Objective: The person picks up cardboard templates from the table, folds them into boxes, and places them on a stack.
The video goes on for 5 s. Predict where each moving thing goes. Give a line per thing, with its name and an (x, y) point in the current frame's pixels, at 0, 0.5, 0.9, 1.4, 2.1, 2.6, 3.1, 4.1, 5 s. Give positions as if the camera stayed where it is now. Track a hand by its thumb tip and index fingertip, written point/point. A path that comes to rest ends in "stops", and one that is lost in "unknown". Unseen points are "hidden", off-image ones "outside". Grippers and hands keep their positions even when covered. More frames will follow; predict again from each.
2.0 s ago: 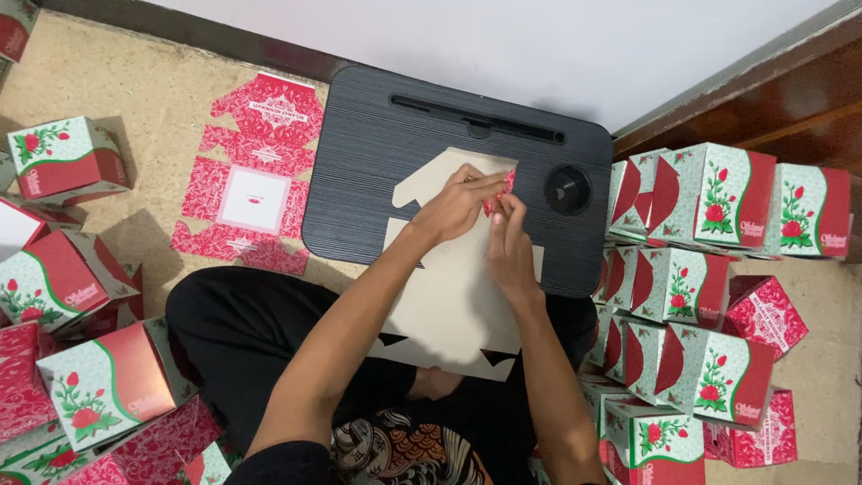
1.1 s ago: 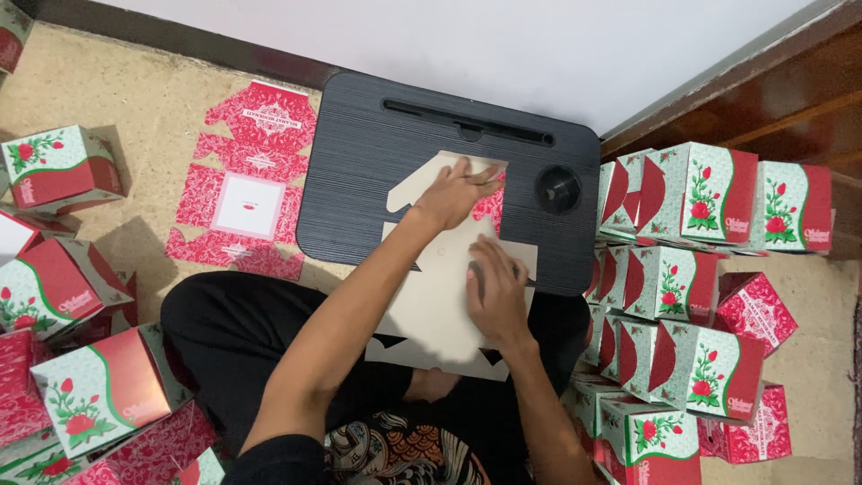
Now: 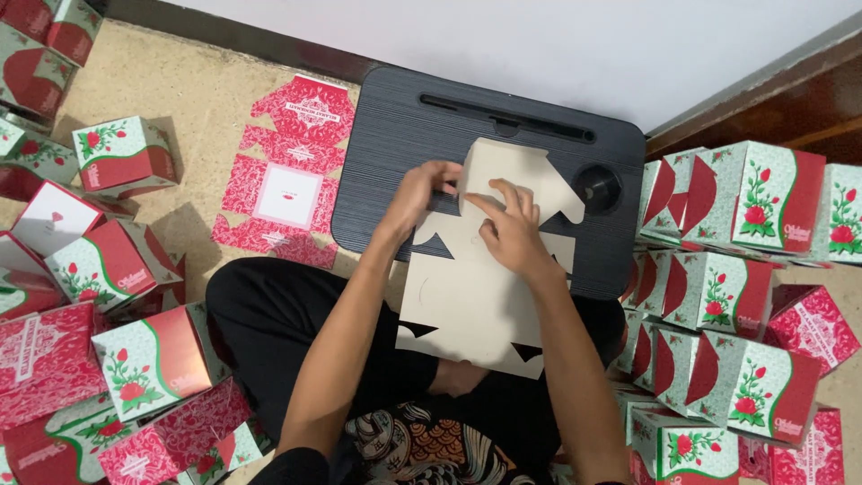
pink patterned cardboard box template: (482, 263) (484, 259) (484, 257) (482, 256) (495, 226) (486, 239) (487, 236) (487, 235) (486, 211)
left hand: (440, 162)/(465, 167) (478, 191)/(489, 184) (493, 212)/(488, 164) (463, 185)/(461, 145) (506, 225)/(486, 185) (468, 225)/(465, 204) (474, 181)/(488, 153) (468, 156)/(470, 118) (432, 179)/(403, 149)
right hand: (489, 224)/(467, 199) (484, 221)/(509, 168) (483, 220)/(500, 173) (507, 190)/(523, 155) (505, 129)/(506, 123) (507, 238)/(494, 216) (490, 226)/(491, 216) (526, 252)/(552, 168) (550, 178)/(580, 187)

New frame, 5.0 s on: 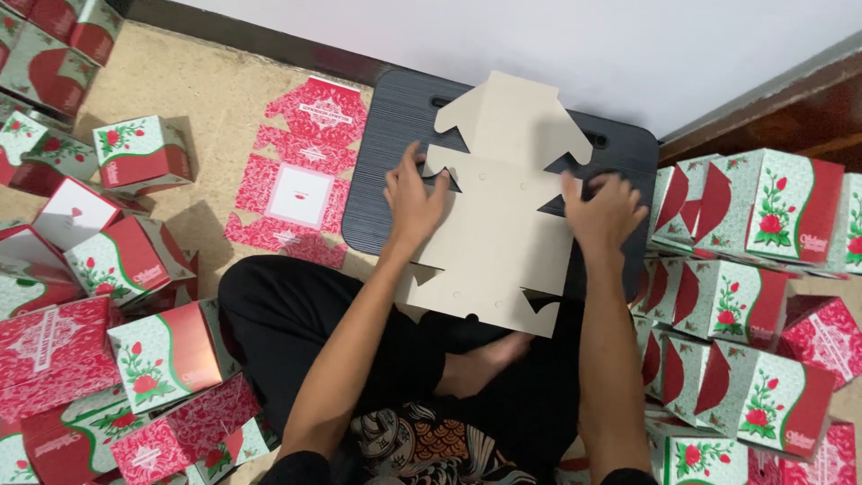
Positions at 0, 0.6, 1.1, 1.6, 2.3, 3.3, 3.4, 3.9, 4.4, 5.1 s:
pink patterned cardboard box template: (498, 209) (512, 215) (510, 211) (508, 211) (501, 209) (496, 204) (495, 200) (501, 192) (507, 188) (510, 186)
left hand: (445, 176)/(416, 146) (517, 226)/(526, 201) (519, 233)/(524, 209) (492, 202)/(496, 197) (452, 166)/(466, 149) (467, 166)/(450, 125) (464, 165)/(437, 126) (521, 270)/(522, 227) (521, 268)/(524, 228) (496, 228)/(521, 210)
right hand: (563, 177)/(594, 187) (560, 195)/(600, 187) (515, 207)/(535, 179) (532, 216)/(544, 191) (475, 216)/(474, 186) (510, 237)/(524, 208) (513, 233)/(522, 206) (553, 254)/(578, 244) (545, 243)/(552, 224) (495, 244)/(518, 215)

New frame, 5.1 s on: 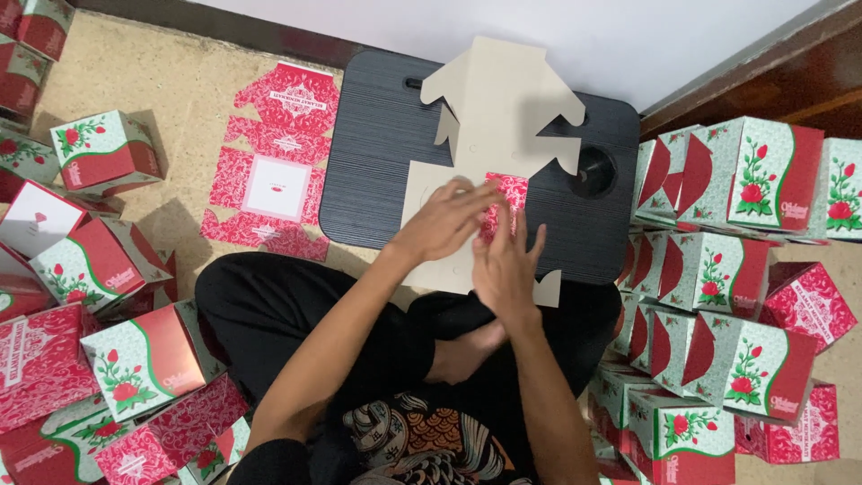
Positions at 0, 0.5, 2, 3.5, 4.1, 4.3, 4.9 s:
left hand: (478, 216)/(503, 197) (509, 209)/(516, 195) (414, 202)/(425, 186) (399, 206)/(405, 167) (483, 306)/(509, 288) (482, 301)/(510, 285) (446, 306)/(472, 249)
right hand: (478, 233)/(501, 202) (496, 234)/(505, 208) (460, 244)/(446, 214) (487, 238)/(473, 212) (548, 309)/(551, 305) (537, 304)/(550, 295) (474, 300)/(476, 282)

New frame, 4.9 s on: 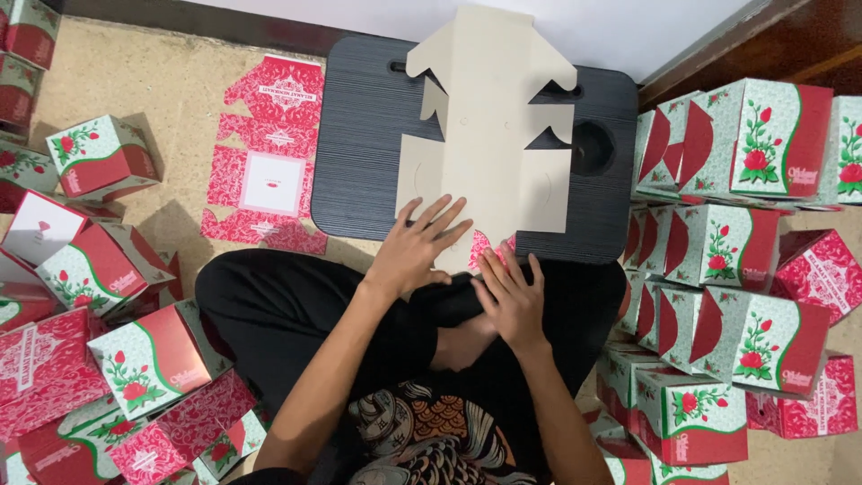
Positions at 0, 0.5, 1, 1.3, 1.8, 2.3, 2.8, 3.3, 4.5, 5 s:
pink patterned cardboard box template: (486, 148) (485, 146) (484, 146) (482, 144) (483, 142) (488, 147) (494, 148) (497, 135) (500, 126) (488, 139)
left hand: (448, 284)/(470, 225) (457, 290)/(472, 225) (425, 264)/(410, 257) (451, 267)/(464, 247) (460, 267)/(460, 258) (426, 277)/(435, 238) (477, 290)/(473, 272) (480, 202)/(486, 195) (484, 212)/(504, 163) (416, 235)/(446, 221)
right hand: (475, 277)/(475, 258) (499, 266)/(484, 249) (482, 262)/(464, 236) (486, 267)/(480, 239) (486, 265)/(484, 241) (521, 265)/(506, 258) (501, 267)/(492, 245) (491, 216)/(495, 194) (485, 219)/(504, 163) (577, 162)/(584, 142)

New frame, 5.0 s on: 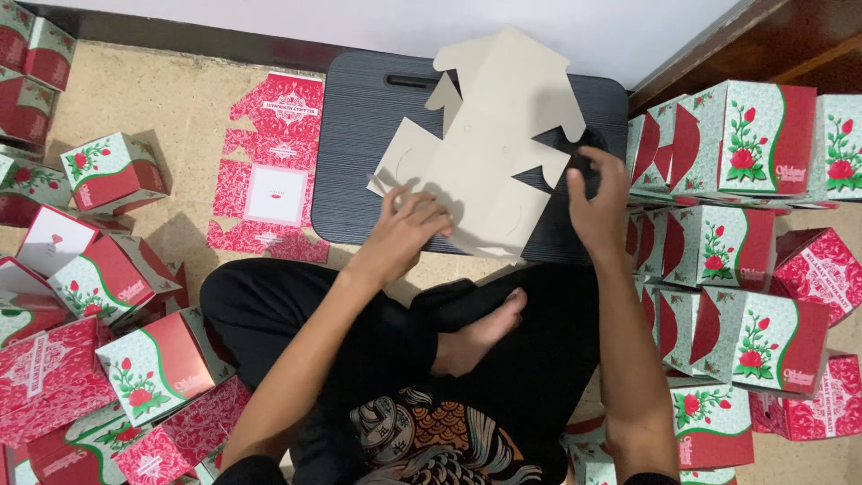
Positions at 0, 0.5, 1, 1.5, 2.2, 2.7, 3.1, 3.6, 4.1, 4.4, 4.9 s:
pink patterned cardboard box template: (485, 151) (454, 178) (472, 167) (511, 170) (499, 165) (499, 166) (491, 165) (493, 166) stops
left hand: (417, 245)/(446, 231) (341, 235)/(364, 210) (437, 247)/(443, 236) (477, 205)/(489, 177) (471, 216)/(462, 213) (458, 217)/(464, 212) (455, 217)/(461, 215) (422, 232)/(414, 230) (438, 216)/(441, 212) (438, 217)/(440, 211) (447, 224)/(454, 222)
right hand: (573, 171)/(579, 152) (538, 208)/(524, 192) (528, 223)/(531, 221) (514, 201)/(513, 193) (504, 204)/(491, 181) (502, 214)/(490, 185) (495, 212)/(486, 194) (496, 216)/(484, 196) (485, 224)/(477, 207) (483, 221)/(478, 211) (488, 232)/(473, 213)

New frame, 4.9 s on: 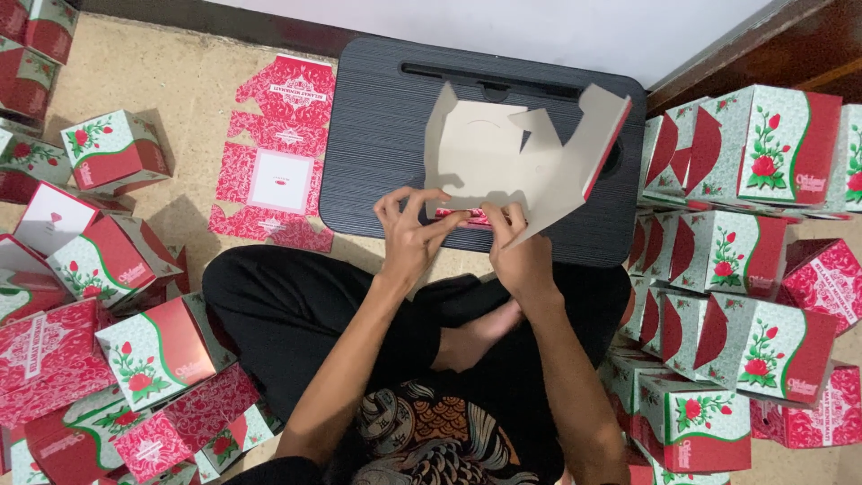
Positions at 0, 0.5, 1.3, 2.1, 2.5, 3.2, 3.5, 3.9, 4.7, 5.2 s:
left hand: (460, 220)/(467, 218) (467, 222)/(476, 215) (513, 258)/(535, 230) (496, 250)/(501, 223) (493, 213)/(511, 202) (507, 203)/(507, 205) (501, 208)/(516, 203) (496, 213)/(502, 212) (465, 268)/(477, 242) (418, 248)/(445, 226)
right hand: (499, 229)/(485, 209) (492, 225)/(479, 201) (562, 247)/(548, 233) (521, 241)/(519, 220) (559, 231)/(568, 220) (566, 220)/(563, 217) (546, 210)/(542, 199) (539, 212)/(532, 203) (528, 208)/(525, 203) (530, 209)/(524, 206)

